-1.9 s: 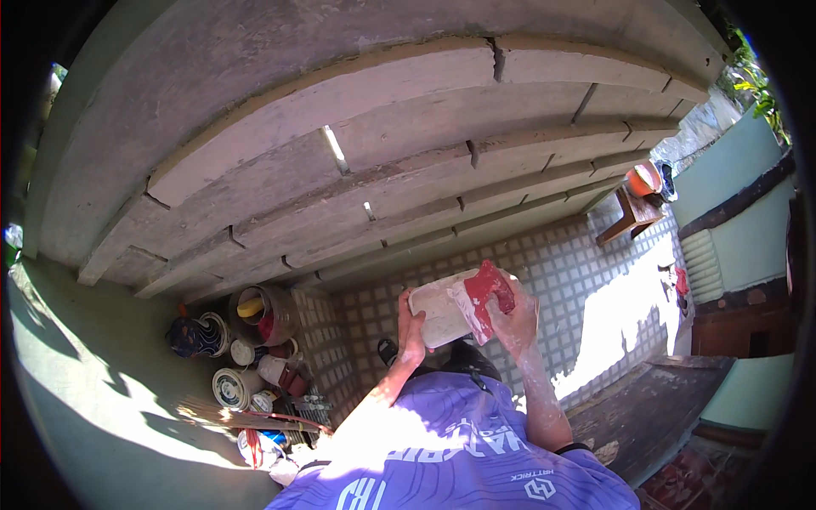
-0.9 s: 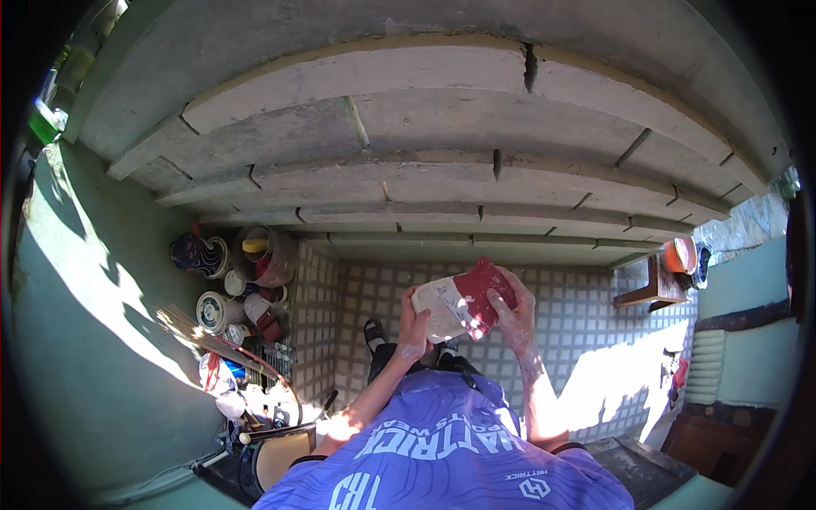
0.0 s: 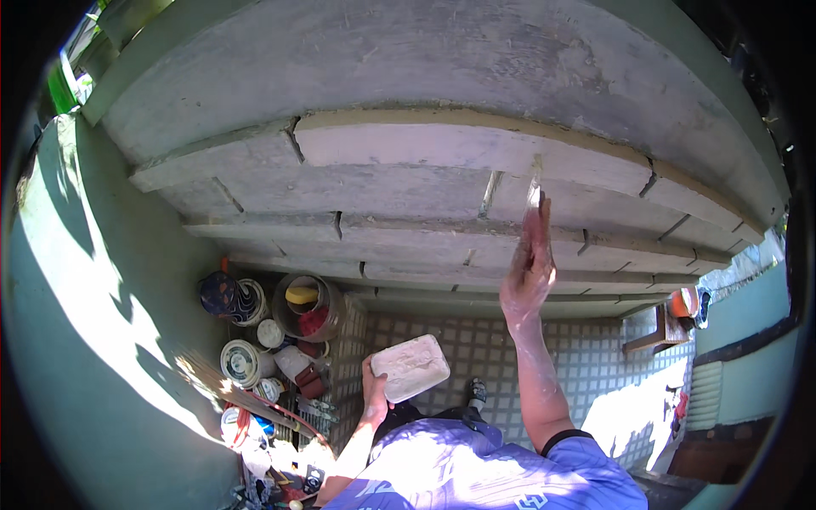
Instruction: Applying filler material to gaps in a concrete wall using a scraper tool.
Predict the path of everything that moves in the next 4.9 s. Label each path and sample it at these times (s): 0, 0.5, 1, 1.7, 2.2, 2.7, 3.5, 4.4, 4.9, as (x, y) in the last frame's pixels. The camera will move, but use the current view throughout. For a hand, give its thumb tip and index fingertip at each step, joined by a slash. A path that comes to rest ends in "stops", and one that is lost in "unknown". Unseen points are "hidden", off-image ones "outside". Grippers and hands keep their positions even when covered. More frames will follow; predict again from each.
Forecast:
white plastic tray of filler: (409, 367) (357, 360) (354, 358) (370, 347) (377, 344) stops
red plastic scraper: (534, 208) (516, 195) (506, 185) (496, 209) (512, 190) (504, 193) (471, 208) (493, 205) (498, 212)
left hand: (384, 376)/(376, 357) (328, 366)/(329, 344) (321, 359)/(328, 341) (335, 348)/(342, 332) (344, 348)/(351, 331) (348, 342)/(354, 325) stops
right hand: (523, 238)/(539, 206) (490, 229)/(499, 187) (488, 226)/(491, 182) (510, 220)/(514, 207) (498, 228)/(493, 199) (525, 208)/(514, 195) (472, 239)/(462, 212) (488, 235)/(483, 208) (489, 240)/(489, 214)

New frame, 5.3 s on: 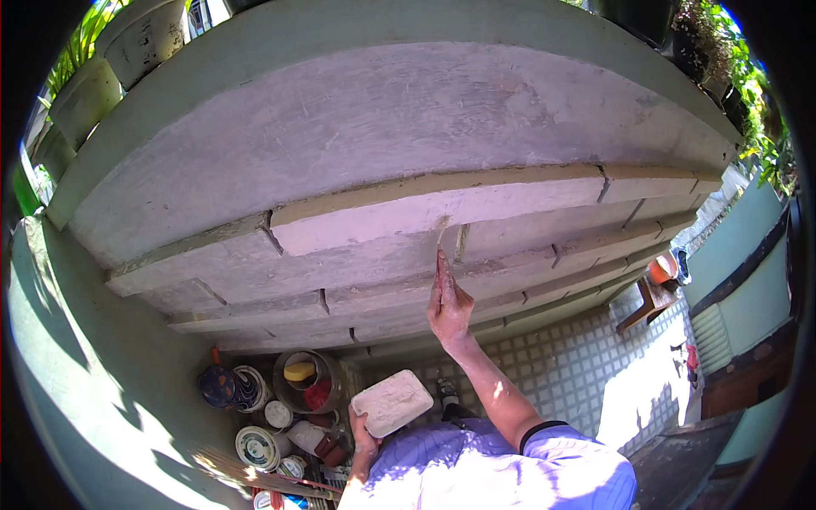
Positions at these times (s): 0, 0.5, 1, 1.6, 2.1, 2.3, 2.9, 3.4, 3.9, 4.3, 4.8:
red plastic scraper: (441, 255) (450, 249) (452, 231) (436, 250) (410, 256) (472, 236) (463, 226) (458, 238) (445, 249) (446, 227) (434, 244)
left hand: (362, 415)/(362, 398) (360, 417)/(360, 401) (360, 418)/(362, 403) (360, 417)/(361, 402) (361, 421)/(363, 405) (359, 424)/(360, 408) (359, 422)/(358, 404) (361, 422)/(362, 406) (357, 422)/(357, 405) (364, 423)/(365, 407) (353, 425)/(370, 413)
right hand: (440, 280)/(443, 258) (444, 287)/(447, 250) (453, 272)/(445, 232) (443, 278)/(423, 250) (425, 289)/(414, 252) (456, 273)/(458, 235) (464, 254)/(447, 226) (458, 265)/(441, 240) (450, 271)/(428, 249) (452, 261)/(432, 228) (439, 282)/(434, 238)

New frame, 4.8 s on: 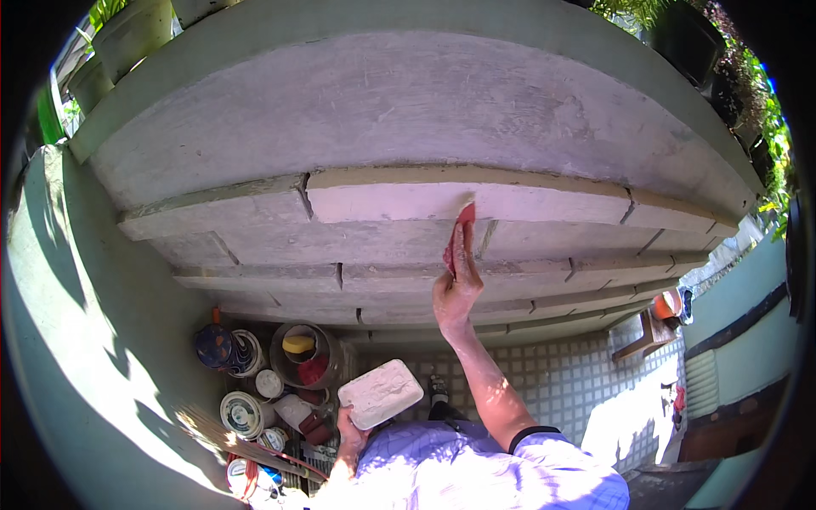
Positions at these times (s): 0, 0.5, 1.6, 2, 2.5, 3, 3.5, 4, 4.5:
white plastic tray of filler: (381, 394) (381, 398) (420, 307) (437, 291) (443, 282) (449, 283) (439, 304) (435, 347) (421, 367)
red plastic scraper: (460, 235) (496, 240) (494, 247) (488, 242) (499, 233) (491, 231) (462, 322) (489, 356) (508, 242)
left hand: (344, 405)/(363, 396) (343, 409)/(360, 402) (385, 314)/(385, 298) (404, 297)/(403, 279) (414, 289)/(410, 272) (417, 289)/(415, 271) (415, 307)/(405, 283) (403, 347)/(405, 329) (389, 370)/(389, 349)
right hand: (459, 273)/(463, 228) (501, 246)/(513, 241) (501, 254)/(509, 247) (497, 247)/(504, 237) (509, 243)/(511, 230) (502, 241)/(497, 228) (472, 324)/(467, 313) (503, 362)/(491, 353) (510, 270)/(509, 248)

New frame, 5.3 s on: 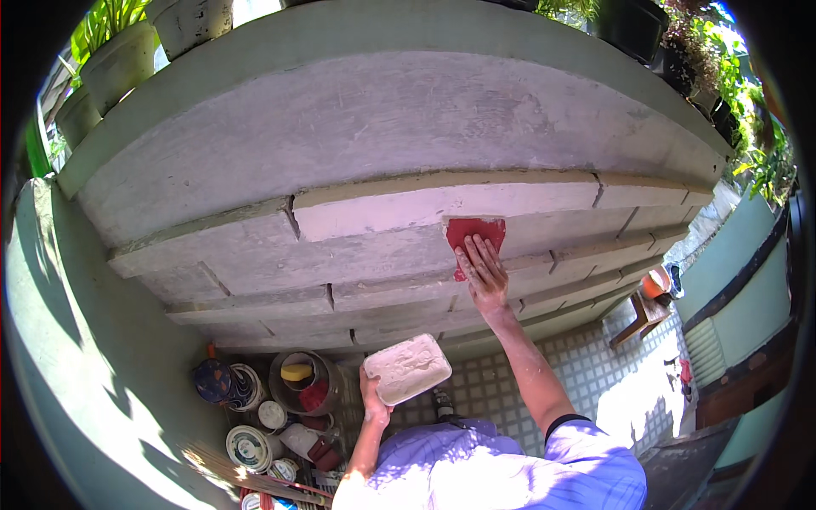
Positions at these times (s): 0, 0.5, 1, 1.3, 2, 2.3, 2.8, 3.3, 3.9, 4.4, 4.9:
white plastic tray of filler: (407, 370) (407, 380) (404, 384) (407, 390) (454, 354) (455, 359) (451, 371) (422, 379) (382, 398) (372, 398) (376, 398)
red plastic scraper: (472, 240) (474, 232) (444, 247) (464, 237) (499, 314) (520, 300) (491, 316) (495, 289) (480, 224) (480, 201) (460, 205)
left hand: (375, 378)/(374, 362) (375, 388)/(376, 373) (371, 392)/(373, 375) (372, 398)/(373, 380) (419, 366)/(426, 351) (419, 376)/(429, 362) (419, 388)/(416, 370) (384, 392)/(388, 372) (346, 406)/(357, 390) (333, 405)/(347, 392) (339, 411)/(351, 396)
right hand: (472, 264)/(457, 244) (470, 262)/(457, 237) (444, 276)/(442, 250) (472, 235)/(471, 227) (513, 343)/(496, 334) (533, 328)/(520, 318) (508, 343)/(490, 338) (507, 314)/(490, 305) (477, 259)/(460, 233) (477, 243)/(468, 208) (456, 238)/(441, 211)

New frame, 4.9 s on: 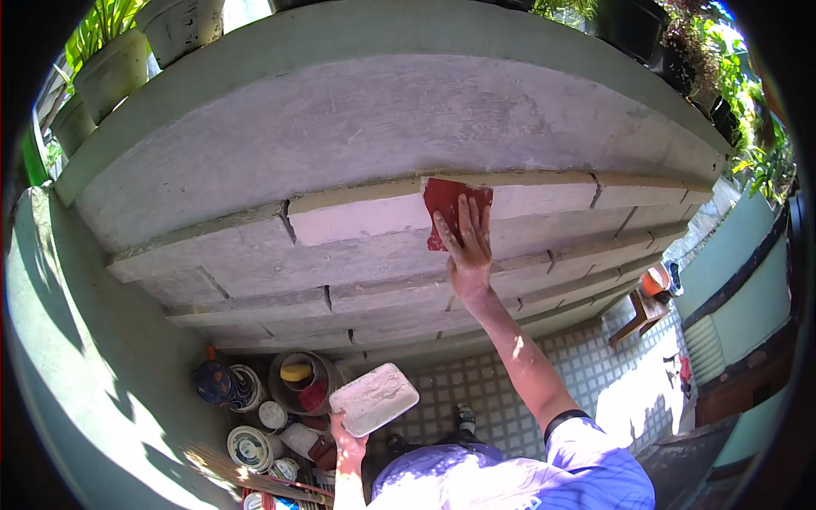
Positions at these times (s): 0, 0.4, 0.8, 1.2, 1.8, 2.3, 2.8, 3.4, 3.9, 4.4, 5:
white plastic tray of filler: (374, 399) (387, 403) (396, 411) (391, 414) (382, 417) (366, 421) (358, 421) (365, 417) (352, 427) (363, 419) (389, 432)
red plastic scraper: (454, 208) (442, 227) (446, 261) (456, 266) (441, 206) (419, 216) (445, 212) (437, 207) (458, 239) (417, 238) (438, 265)
left hand: (337, 412)/(349, 397) (355, 421)/(365, 406) (365, 430)/(373, 414) (363, 436)/(366, 417) (353, 439)/(357, 422) (333, 446)/(342, 430) (328, 446)/(332, 432) (336, 441)/(340, 423) (324, 452)/(330, 437) (336, 447)/(339, 429) (366, 462)/(371, 446)
right hand: (450, 240)/(434, 214) (438, 264)/(422, 242) (451, 292)/(436, 274) (462, 292)/(446, 278) (433, 244)/(419, 221) (421, 250)/(399, 232) (446, 242)/(423, 226) (428, 233)/(410, 208) (458, 264)/(443, 251) (423, 266)/(400, 251) (447, 288)/(428, 275)

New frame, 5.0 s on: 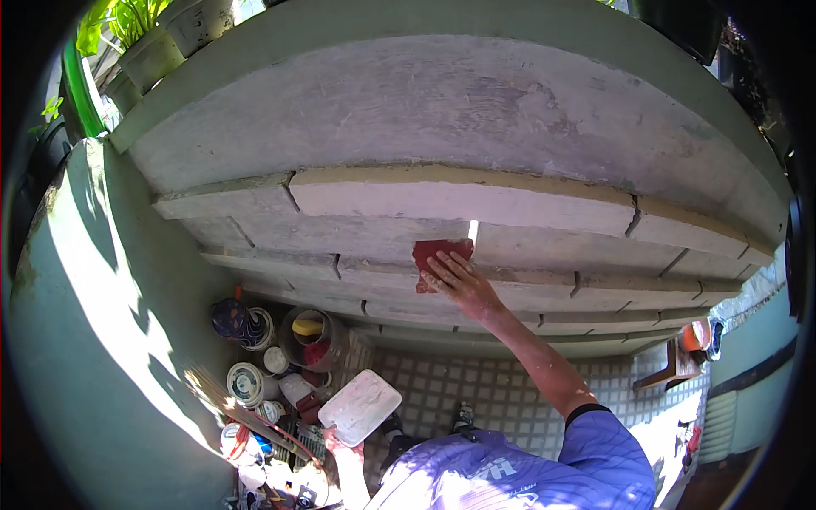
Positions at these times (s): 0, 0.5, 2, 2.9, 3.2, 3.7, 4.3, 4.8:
white plastic tray of filler: (360, 407) (375, 414) (368, 425) (337, 398) (331, 396) (314, 396) (296, 399) (302, 402)
red plastic scraper: (440, 260) (449, 259) (411, 223) (488, 233) (401, 201) (406, 190) (417, 178) (266, 227)
left hand: (327, 426)/(339, 414) (341, 437)/(349, 418) (345, 466)/(347, 455) (300, 412)/(314, 393) (296, 403)/(311, 392) (280, 401)/(297, 393) (265, 407)/(279, 396) (276, 416)/(288, 407)
right hand: (445, 285)/(425, 268) (453, 289)/(432, 274) (415, 256)/(390, 239) (489, 258)/(477, 237) (408, 231)/(385, 202) (392, 208)/(395, 186) (429, 199)/(419, 177) (286, 238)/(270, 221)

